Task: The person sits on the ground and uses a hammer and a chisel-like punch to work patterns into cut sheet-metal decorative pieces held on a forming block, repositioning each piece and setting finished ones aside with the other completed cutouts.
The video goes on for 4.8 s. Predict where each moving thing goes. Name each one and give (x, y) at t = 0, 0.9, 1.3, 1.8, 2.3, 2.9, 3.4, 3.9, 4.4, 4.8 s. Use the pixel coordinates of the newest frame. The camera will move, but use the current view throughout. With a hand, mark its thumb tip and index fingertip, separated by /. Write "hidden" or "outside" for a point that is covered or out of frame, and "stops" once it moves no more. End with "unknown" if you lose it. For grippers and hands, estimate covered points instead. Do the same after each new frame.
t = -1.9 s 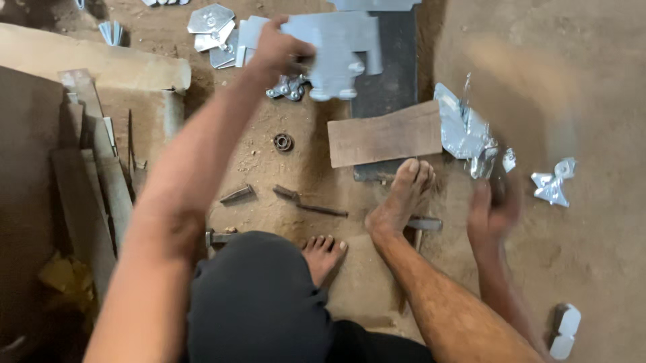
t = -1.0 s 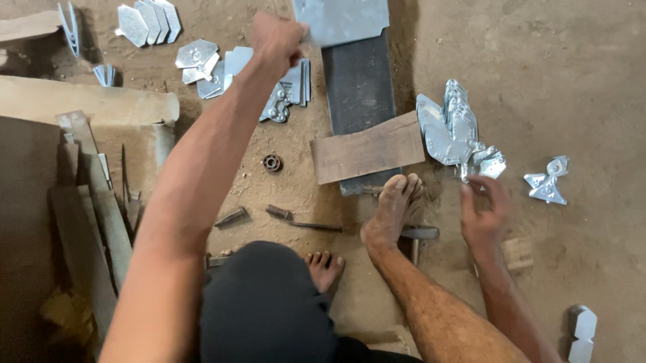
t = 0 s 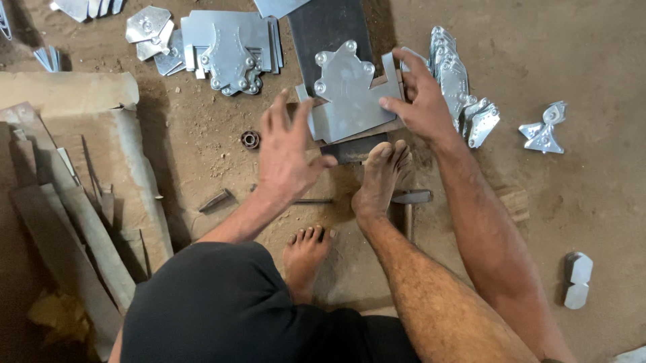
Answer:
embossed sheet-metal cutout: (349, 97) (349, 116) (345, 130) stops
thin steel punch: (313, 201) (313, 201) (311, 159) (309, 91) (301, 77) (323, 91) (334, 91) (337, 90) (340, 92) (342, 94)
steel hammer with wooden handle: (410, 199) (410, 199) (412, 201) (497, 184) (426, 159) (407, 132) (356, 60) (465, 88) (414, 76) (441, 98)
left hand: (329, 155)/(302, 102) (327, 171)/(320, 133) (321, 212)/(326, 194) (312, 106)/(307, 79) (313, 89)/(307, 65) (328, 106)/(335, 88) (330, 103)/(336, 80) (329, 106)/(339, 85) (328, 111)/(341, 87) (334, 106)/(344, 92)
right hand: (382, 98)/(392, 54) (408, 118)/(423, 90) (370, 172)/(388, 145) (461, 225)/(462, 216) (423, 187)/(428, 181) (420, 185)/(429, 181) (417, 126)/(432, 132) (415, 115)/(430, 118) (420, 119)/(432, 126) (423, 120)/(439, 121)

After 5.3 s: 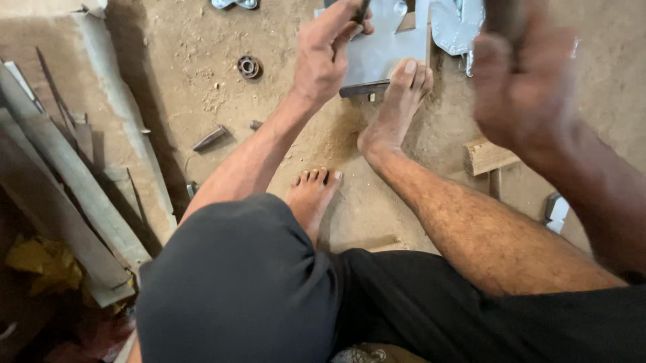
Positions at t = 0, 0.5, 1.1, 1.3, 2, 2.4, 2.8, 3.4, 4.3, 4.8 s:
embossed sheet-metal cutout: (384, 40) (384, 40) (384, 40) (384, 40) (384, 40) (384, 40) (384, 40) (384, 40) (369, 19) (368, 34)
thin steel punch: (361, 12) (366, 13) (370, 25) (371, 24) (374, 33) (374, 41) (376, 45) (375, 53) (316, 36) outside
steel hammer with wooden handle: (503, 15) (518, 14) (498, 34) (527, 27) (447, 14) (540, 38) (433, 10) (429, 29) (416, 123) (416, 123)
left hand: (343, 34)/(365, 10) (349, 35)/(367, 16) (347, 43)/(370, 22) (346, 47)/(371, 27) (346, 55)/(373, 36) (351, 57)/(373, 40) (347, 63)/(371, 45) (349, 57)/(368, 46) (321, 77)/(315, 25) (305, 13)/outside
right hand: (463, 38)/(479, 40) (473, 37)/(476, 29) (481, 57)/(483, 60) (475, 59)/(482, 63) (472, 78)/(490, 78) (474, 74)/(491, 82) (471, 80)/(487, 92) (472, 115)/(480, 119) (402, 28)/outside (434, 84)/(447, 72)

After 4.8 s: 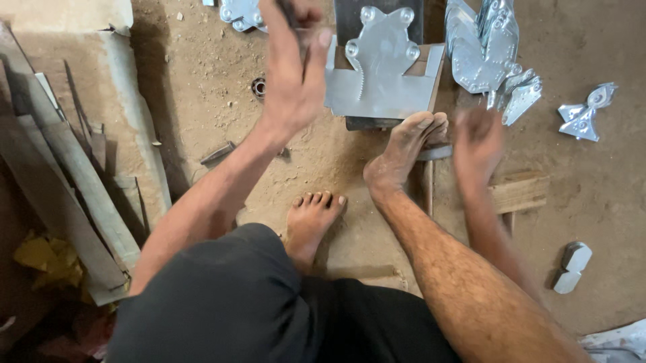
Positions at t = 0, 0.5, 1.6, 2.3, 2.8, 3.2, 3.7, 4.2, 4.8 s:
thin steel punch: (291, 18) (366, 27) (385, 37) (392, 42) (400, 48) (402, 52) (403, 61) (345, 1) (336, 69)
steel hammer with wooden handle: (432, 154) (453, 159) (590, 86) (469, 33) (609, 4) (619, 18) outside (521, 122) (434, 164)
left hand: (326, 41)/(317, 19) (356, 44)/(374, 28) (364, 54)/(382, 32) (373, 59)/(389, 42) (371, 63)/(395, 48) (372, 67)/(397, 52) (371, 74)/(402, 61) (355, 21)/(362, 5) (343, 111)/(340, 53)
right hand: (457, 116)/(472, 105) (465, 190)/(477, 184) (532, 155)/(533, 166) (506, 132)/(515, 156) (557, 147)/(542, 170) (560, 170)/(541, 188) (602, 185)/(568, 197) (488, 179)/(495, 186) (427, 52)/(435, 18)

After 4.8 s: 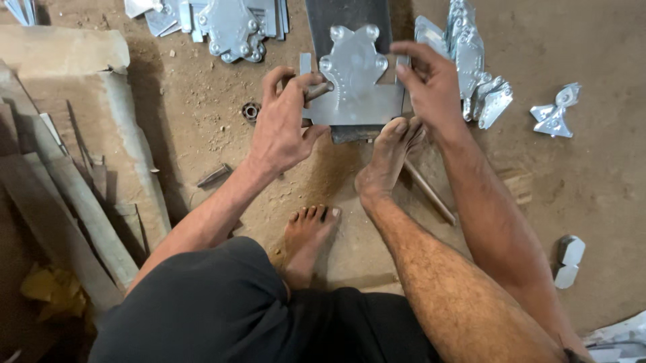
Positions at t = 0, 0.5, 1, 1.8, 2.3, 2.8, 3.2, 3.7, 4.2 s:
thin steel punch: (315, 91) (302, 107) (333, 34) (393, 65) (390, 64) (390, 71) (386, 77) (385, 82) (382, 86)
steel hammer with wooden handle: (414, 171) (414, 171) (413, 179) (575, 114) (545, 54) (455, 61) (546, 98) (538, 81) (453, 76)
left hand: (325, 128)/(316, 76) (324, 142)/(304, 97) (333, 44)/(343, 31) (356, 74)/(388, 60) (357, 76)/(388, 65) (354, 77)/(386, 65) (351, 83)/(385, 72) (349, 91)/(385, 82) (360, 82)/(385, 73)
right hand: (397, 69)/(400, 39) (388, 69)/(399, 54) (419, 184)/(424, 181) (488, 143)/(470, 160) (500, 124)/(478, 150) (476, 136)/(463, 159) (499, 145)/(466, 161) (490, 146)/(473, 171) (472, 156)/(462, 185)

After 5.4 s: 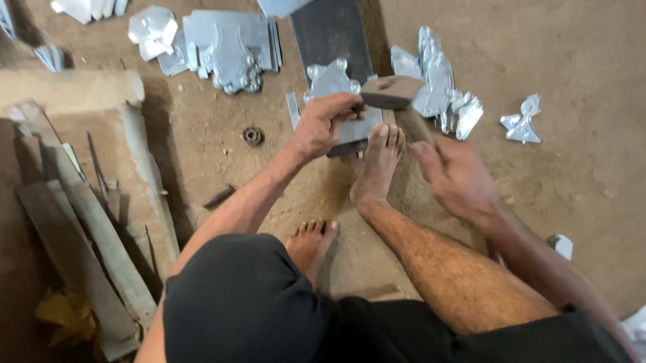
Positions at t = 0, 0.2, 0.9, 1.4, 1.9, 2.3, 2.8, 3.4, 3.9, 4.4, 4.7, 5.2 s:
thin steel punch: (358, 106) (364, 106) (366, 109) (368, 108) (346, 55) (363, 84) (361, 82) (366, 85) (367, 91) (369, 97) (369, 102) (329, 18)
steel hammer with wooden handle: (394, 94) (467, 102) (434, 88) (416, 88) (455, 114) (410, 109) (478, 43) (620, 32) (594, 36) (590, 64) (471, 57) (445, 134)
left hand: (341, 114)/(362, 102) (342, 115)/(364, 103) (345, 117)/(367, 105) (343, 120)/(369, 109) (345, 72)/(354, 63) (343, 90)/(365, 82) (336, 95)/(364, 81) (337, 99)/(363, 89) (339, 103)/(367, 94) (341, 108)/(368, 101) (343, 112)/(368, 108) (346, 53)/(350, 40)
right hand: (446, 142)/(430, 155) (439, 152)/(435, 165) (461, 149)/(447, 164) (467, 150)/(456, 181) (450, 168)/(444, 188) (439, 166)/(433, 179) (480, 130)/(464, 157) (545, 154)/(501, 163) (513, 150)/(494, 162) (515, 157)/(498, 167) (474, 142)/(464, 173) (439, 174)/(447, 184)

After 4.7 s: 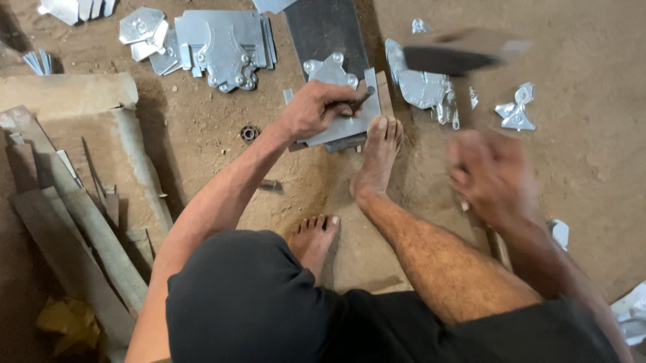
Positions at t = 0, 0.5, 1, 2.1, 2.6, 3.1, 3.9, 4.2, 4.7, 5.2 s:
embossed sheet-metal cutout: (337, 111) (337, 111) (328, 73) (341, 86) (336, 79) stops
thin steel punch: (361, 99) (318, 14) (257, 37) (261, 88) (267, 43) (371, 89) (378, 92) stops
steel hammer with wooden handle: (460, 54) (436, 128) (401, 146) (401, 146) (401, 146) (426, 145) (414, 79) (438, 72) (524, 75) (506, 66)
left hand: (336, 109)/(360, 105) (337, 50)/(340, 36) (292, 53)/(265, 22) (301, 105)/(274, 106) (293, 66)/(289, 58) (357, 99)/(373, 87) (353, 95)/(375, 83) (352, 94)/(375, 84) (354, 97)/(375, 88) (351, 99)/(374, 91)
right hand: (465, 137)/(456, 168) (432, 167)/(439, 177) (400, 96)/(402, 86) (373, 82)/(375, 72) (410, 129)/(415, 133) (431, 178)/(439, 184) (434, 113)/(445, 129) (449, 117)/(446, 137) (469, 113)/(459, 137) (459, 109)/(455, 128)

